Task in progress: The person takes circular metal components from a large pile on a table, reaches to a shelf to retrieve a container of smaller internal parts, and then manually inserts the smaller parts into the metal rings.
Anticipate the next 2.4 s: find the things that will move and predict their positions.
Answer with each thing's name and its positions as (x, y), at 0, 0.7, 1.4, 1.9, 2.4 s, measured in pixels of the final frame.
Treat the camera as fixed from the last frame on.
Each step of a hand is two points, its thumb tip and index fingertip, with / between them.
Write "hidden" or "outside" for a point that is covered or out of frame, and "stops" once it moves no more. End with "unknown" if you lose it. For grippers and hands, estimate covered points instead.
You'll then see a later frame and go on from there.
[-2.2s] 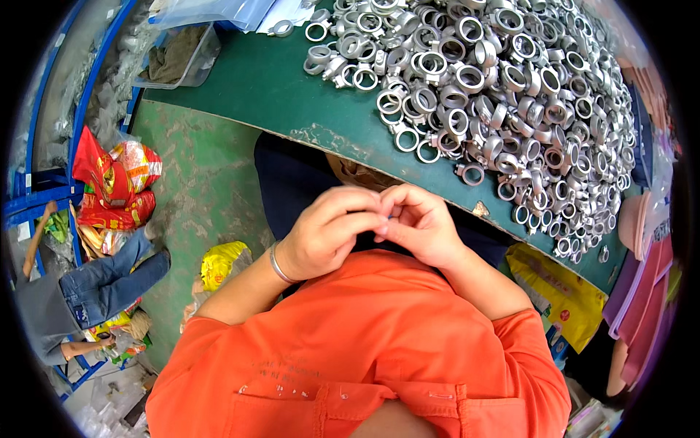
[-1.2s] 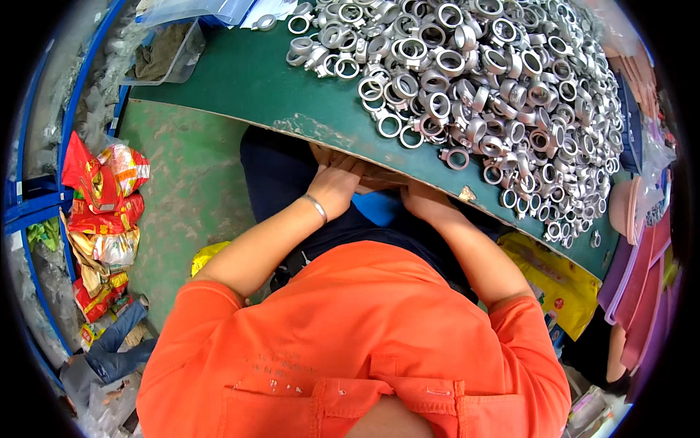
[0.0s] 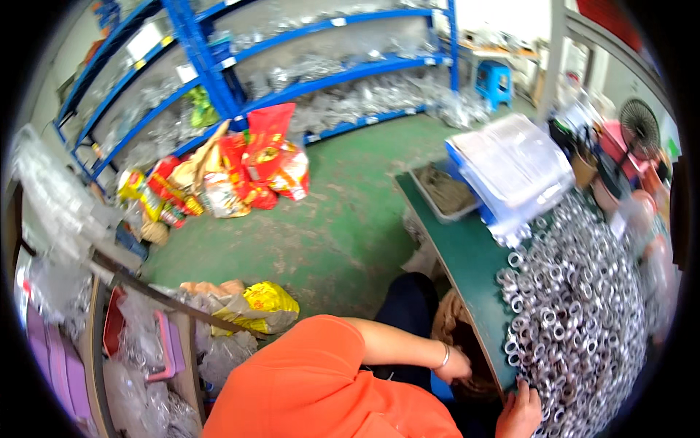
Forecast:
left hand: (449, 382)/(458, 377) (482, 381)/(491, 358) (487, 366)/(499, 344) (503, 334)/(520, 321) (498, 330)/(511, 316)
right hand: (511, 396)/(520, 385) (493, 373)/(489, 375) unknown

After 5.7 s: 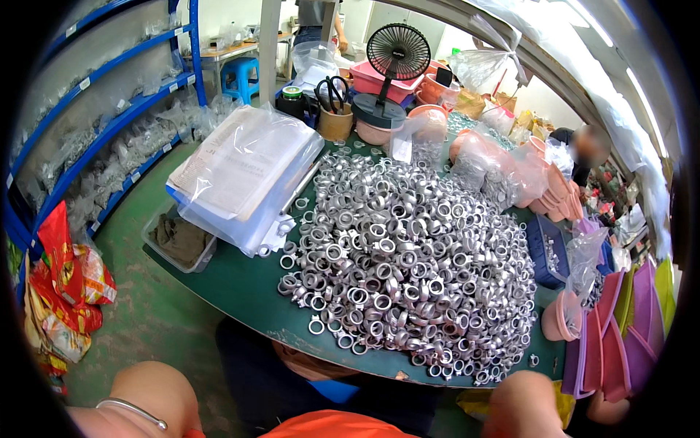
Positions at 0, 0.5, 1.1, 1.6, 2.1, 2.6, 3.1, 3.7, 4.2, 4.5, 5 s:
silver metal ring: hidden hidden hidden (357, 352) (342, 375) (347, 389) (347, 380) hidden hidden hidden hidden

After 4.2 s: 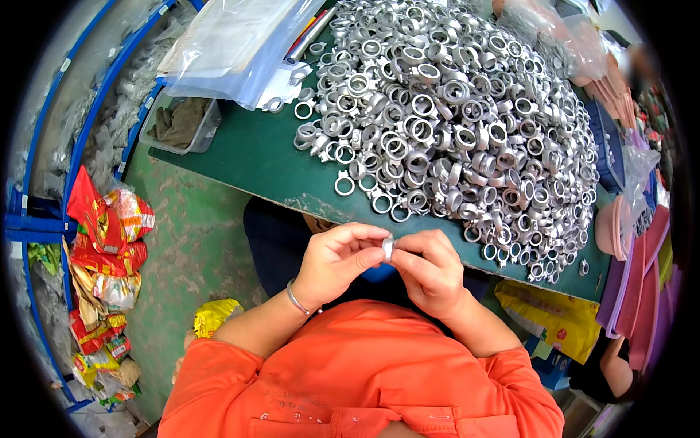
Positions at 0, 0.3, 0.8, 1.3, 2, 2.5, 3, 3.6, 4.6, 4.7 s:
silver metal ring: (417, 199) (417, 199) (417, 199) (417, 200) (395, 246) (395, 248) (362, 249) hidden hidden hidden
silver metal ring: (400, 211) (400, 211) (400, 211) (400, 211) (400, 211) (400, 211) (400, 211) (394, 246) (390, 253) (388, 254)
left hand: (376, 251)/(384, 233) (380, 263)/(373, 225) (377, 263)/(380, 250) (358, 250)/(360, 237) (382, 264)/(387, 240) (383, 260)/(385, 245) (351, 252)/(355, 246) (379, 257)/(386, 248) (373, 260)/(371, 245) (370, 262)/(368, 249)
right hand: (399, 261)/(392, 250) (400, 255)/(406, 233) (392, 267)/(392, 257) (417, 225)/(418, 204) (396, 263)/(398, 256) (401, 262)/(421, 236) (406, 245)/(409, 228) (398, 263)/(400, 255) (395, 266)/(399, 247) (396, 263)/(399, 244)

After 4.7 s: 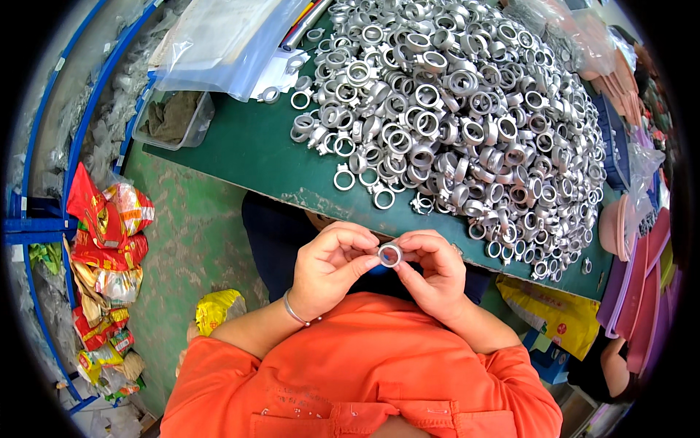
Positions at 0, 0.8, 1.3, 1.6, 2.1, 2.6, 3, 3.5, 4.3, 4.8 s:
silver metal ring: (384, 198) (382, 236) (388, 242) (381, 244) (383, 252) (377, 260) hidden hidden hidden hidden
silver metal ring: (422, 204) (422, 204) (422, 204) (422, 204) (422, 204) (422, 204) (425, 203) (463, 250) (574, 262) (583, 264)
left hand: (371, 260)/(369, 247) (372, 250)/(375, 226) (373, 252)/(380, 228) (373, 255)/(377, 232) (375, 257)/(376, 244) (369, 267)/(372, 251) (363, 250)/(364, 239) (415, 226)/(420, 210) (393, 229)/(393, 222) (393, 233)/(391, 230)
right hand: (397, 261)/(402, 242) (394, 249)/(393, 243) (392, 255)/(397, 228) (394, 254)/(390, 235) (400, 252)/(392, 239) (402, 254)/(407, 239) (428, 224)/(432, 211) (460, 256)/(460, 241) (570, 256)/(573, 249) (598, 258)/(602, 251)

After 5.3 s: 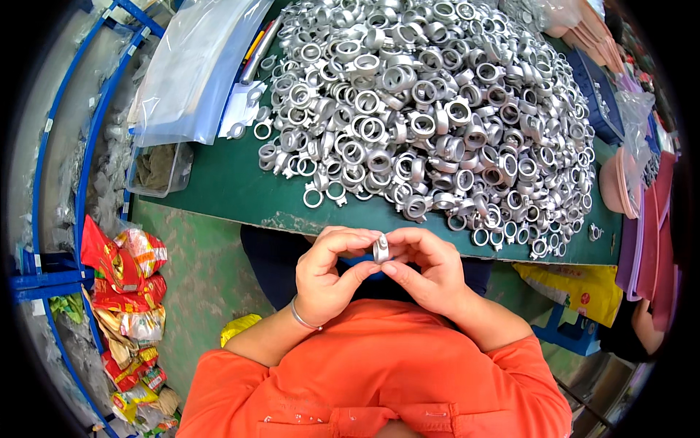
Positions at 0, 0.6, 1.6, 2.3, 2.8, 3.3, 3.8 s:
silver metal ring: (381, 249) (385, 253) (365, 246) (360, 259) (381, 249) (400, 240) (407, 232)
silver metal ring: hidden hidden (407, 242) (404, 247) (387, 255) (412, 259) hidden
left hand: (374, 263)/(366, 241) (371, 262)/(369, 248) (397, 246)/(399, 232) (398, 259)/(398, 237) (381, 236)/(397, 224) (427, 237)/(435, 228) (435, 228)/(443, 210)
right hand: (386, 267)/(386, 241) (383, 264)/(399, 236) (408, 251)/(408, 231) (408, 262)/(413, 224) (396, 280)/(399, 269) (459, 188)/(470, 187) (466, 203)/(474, 200)

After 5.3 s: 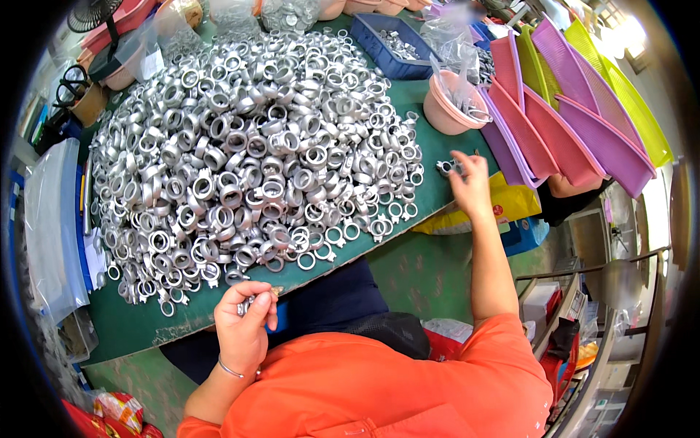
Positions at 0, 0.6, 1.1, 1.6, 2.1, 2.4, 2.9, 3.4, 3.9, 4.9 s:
silver metal ring: (243, 308) (241, 305) (237, 310) (242, 314) (256, 311) (265, 307) (264, 311) (277, 315) (272, 312) hidden
silver metal ring: (250, 302) (249, 300) (243, 303) (249, 308) (265, 304) (275, 302) (271, 305) hidden hidden hidden
silver metal ring: (457, 166) (441, 151) hidden hidden hidden hidden hidden hidden hidden hidden
silver metal ring: hidden hidden hidden (300, 263) (306, 260) (297, 281) (292, 286) (283, 304) (279, 298) hidden
silver metal ring: hidden hidden hidden hidden hidden hidden hidden (299, 264) (300, 271) (275, 343)
left hand: (264, 294)/(264, 288) (264, 293)/(263, 285) (261, 296)/(260, 288) (264, 301)/(264, 293) (279, 299)/(281, 290) (294, 297)/(292, 288) (292, 300)/(286, 286) (266, 290)/(280, 277) (261, 287)/(275, 280) (263, 331)/(275, 320)
right hand: (452, 172)/(456, 154) (440, 150)/(437, 141) (436, 29)/(428, 30) (358, 134)/(355, 131) (320, 261)/(321, 251) (305, 295)/(305, 279) (302, 297)/(302, 269) (310, 288)/(302, 282) (301, 275)/(301, 262) (292, 261)/(281, 249)

